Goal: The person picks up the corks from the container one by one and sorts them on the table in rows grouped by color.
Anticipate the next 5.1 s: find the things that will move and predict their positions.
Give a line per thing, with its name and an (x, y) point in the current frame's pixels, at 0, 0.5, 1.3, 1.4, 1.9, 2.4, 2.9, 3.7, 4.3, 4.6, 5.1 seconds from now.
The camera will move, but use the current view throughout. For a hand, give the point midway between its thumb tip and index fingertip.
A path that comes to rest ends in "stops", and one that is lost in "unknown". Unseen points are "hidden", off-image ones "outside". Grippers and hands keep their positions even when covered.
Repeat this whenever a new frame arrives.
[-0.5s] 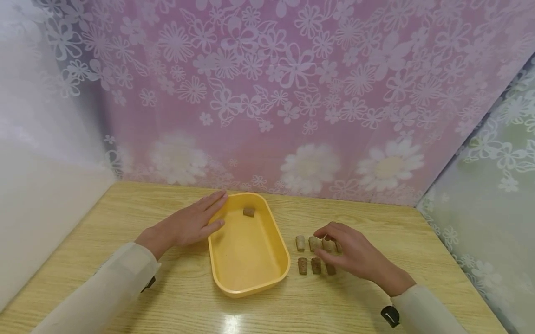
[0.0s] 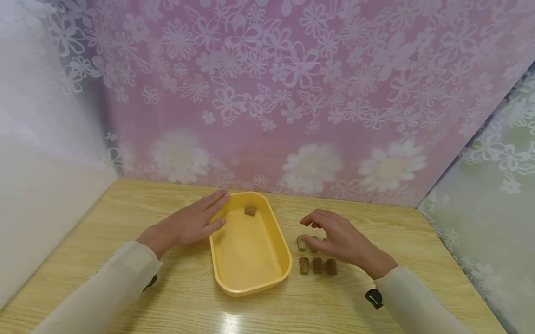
dark brown cork: (250, 211) (250, 211) (250, 211) (250, 211) (250, 211) (249, 210) (247, 213) (244, 217) (244, 220) (245, 217) (256, 226)
right hand: (306, 231) (288, 223) (267, 218) (265, 218) (256, 215) (254, 214) (253, 216) (252, 227) (254, 230) (253, 230) (261, 229)

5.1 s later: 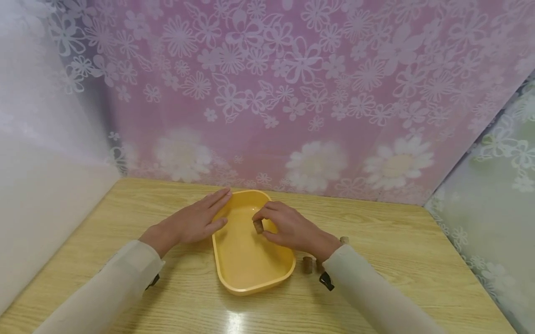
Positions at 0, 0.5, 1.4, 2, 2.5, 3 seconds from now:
dark brown cork: (258, 225) (282, 223) (329, 236) (350, 253) (352, 264) hidden
right hand: (264, 228) (288, 227) (335, 237) (354, 253) (356, 265) unknown

